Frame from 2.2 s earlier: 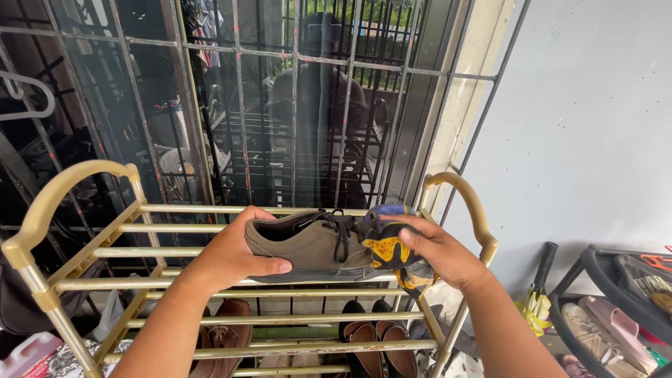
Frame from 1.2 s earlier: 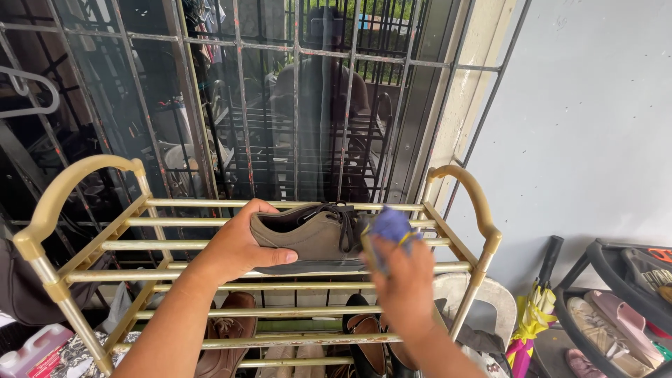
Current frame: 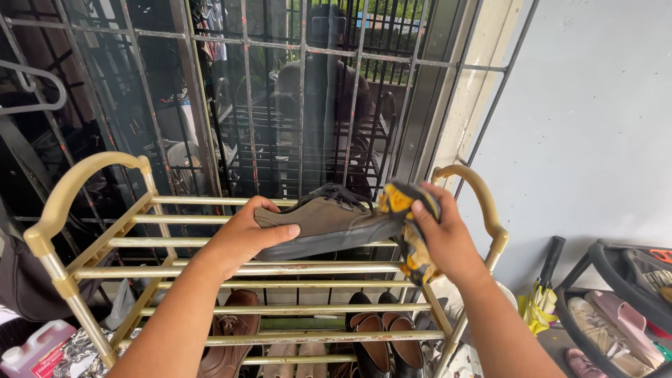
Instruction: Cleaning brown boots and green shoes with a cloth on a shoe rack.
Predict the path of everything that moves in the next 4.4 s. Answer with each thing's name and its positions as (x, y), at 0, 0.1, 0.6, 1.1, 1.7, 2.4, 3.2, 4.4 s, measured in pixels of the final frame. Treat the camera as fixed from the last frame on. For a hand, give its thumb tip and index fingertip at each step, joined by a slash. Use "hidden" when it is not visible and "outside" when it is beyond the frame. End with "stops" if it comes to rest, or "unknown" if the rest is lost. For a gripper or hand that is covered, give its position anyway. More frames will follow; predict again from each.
olive green sneaker with black laces: (328, 224) (325, 222) (326, 223) (329, 224) (325, 223) (328, 226) (348, 209) (336, 215)
blue and yellow patterned cloth: (410, 223) (409, 222) (412, 227) (417, 229) (405, 223) (409, 214) (292, 241) (340, 273)
left hand: (296, 233)/(283, 216) (295, 226)/(279, 211) (294, 231)/(280, 213) (289, 229)/(278, 212) (289, 225)/(279, 213) (292, 230)/(283, 213) (288, 214)/(279, 215) (301, 268)/(296, 216)
right hand: (417, 205)/(419, 189) (417, 206)/(417, 186) (409, 217)/(410, 196) (412, 209)/(407, 200) (418, 241)/(407, 193) (402, 246)/(400, 208) (290, 263)/(294, 221) (333, 262)/(337, 234)

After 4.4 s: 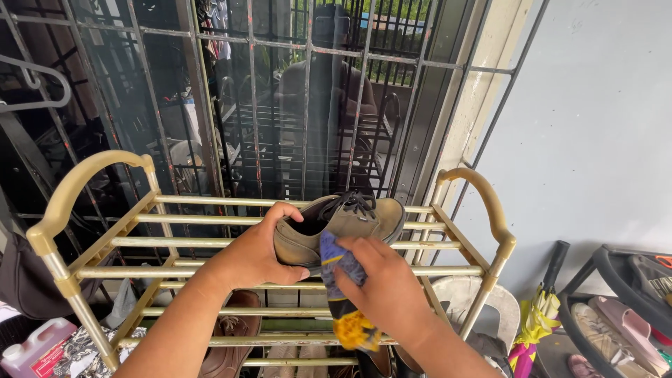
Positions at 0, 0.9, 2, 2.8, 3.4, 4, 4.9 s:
olive green sneaker with black laces: (341, 224) (326, 232) (324, 232) (337, 225) (329, 222) (328, 226) (324, 234)
blue and yellow patterned cloth: (344, 283) (364, 227) (359, 240) (403, 240) (371, 234) (416, 215) (410, 227)
left hand: (305, 277)/(300, 223) (307, 270)/(299, 219) (304, 270)/(299, 221) (300, 247)/(296, 217) (300, 244)/(300, 223) (295, 259)/(293, 225) (296, 246)/(284, 210)
right hand: (337, 272)/(341, 244) (366, 242)/(374, 212) (365, 250)/(364, 215) (405, 246)/(414, 219) (371, 248)/(383, 218) (411, 214)/(436, 186) (410, 215)/(427, 210)

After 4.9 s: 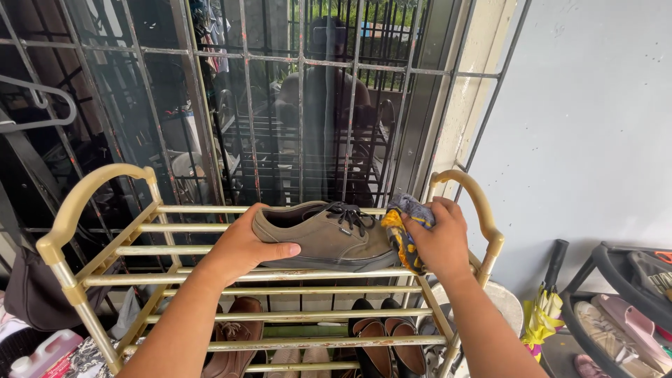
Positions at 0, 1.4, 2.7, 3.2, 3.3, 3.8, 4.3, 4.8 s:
olive green sneaker with black laces: (323, 237) (331, 238) (343, 221) (334, 213) (339, 227) (350, 241) (363, 237) (362, 250)
blue and yellow patterned cloth: (406, 228) (421, 244) (352, 265) (349, 254) (348, 301) (430, 256) (419, 295) (434, 240)
left hand: (297, 250)/(284, 216) (306, 247)/(288, 225) (325, 237)/(329, 235) (331, 242)/(332, 241) (336, 240)/(333, 240) (334, 216)/(313, 204) (336, 258)/(313, 214) (321, 293)/(315, 243)
right hand: (406, 217)/(422, 212) (407, 240)/(422, 224) (370, 290)/(365, 265) (367, 286)/(348, 266) (367, 328)/(345, 312) (431, 265)/(463, 239) (421, 321)/(424, 292) (436, 263)/(449, 229)

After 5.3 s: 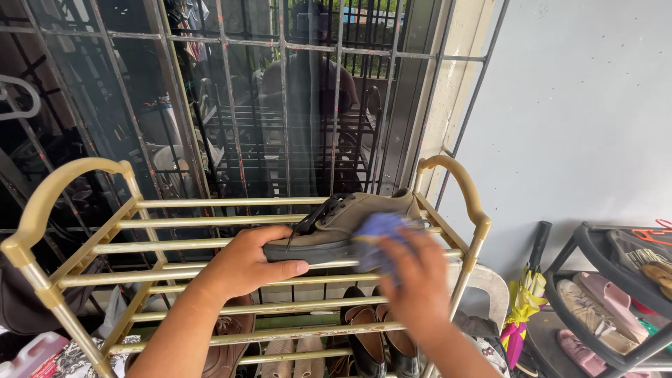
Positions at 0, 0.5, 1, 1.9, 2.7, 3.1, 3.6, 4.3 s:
olive green sneaker with black laces: (341, 226) (356, 218) (351, 220) (356, 226) (338, 221) (312, 224) (314, 215) (310, 205)
blue and yellow patterned cloth: (380, 239) (325, 263) (330, 262) (307, 264) (346, 254) (334, 224) (335, 229) (331, 275)
left hand: (305, 272)/(297, 244) (302, 279)/(295, 243) (305, 271)/(294, 251) (284, 282)/(298, 228) (313, 274)/(296, 220) (310, 272)/(268, 211) (292, 270)/(290, 233) (306, 271)/(310, 244)
right hand: (384, 273)/(385, 239) (333, 292)/(331, 255) (339, 290)/(342, 254) (319, 294)/(310, 256) (360, 276)/(367, 241) (341, 243)/(346, 207) (349, 242)/(347, 210) (338, 297)/(336, 273)

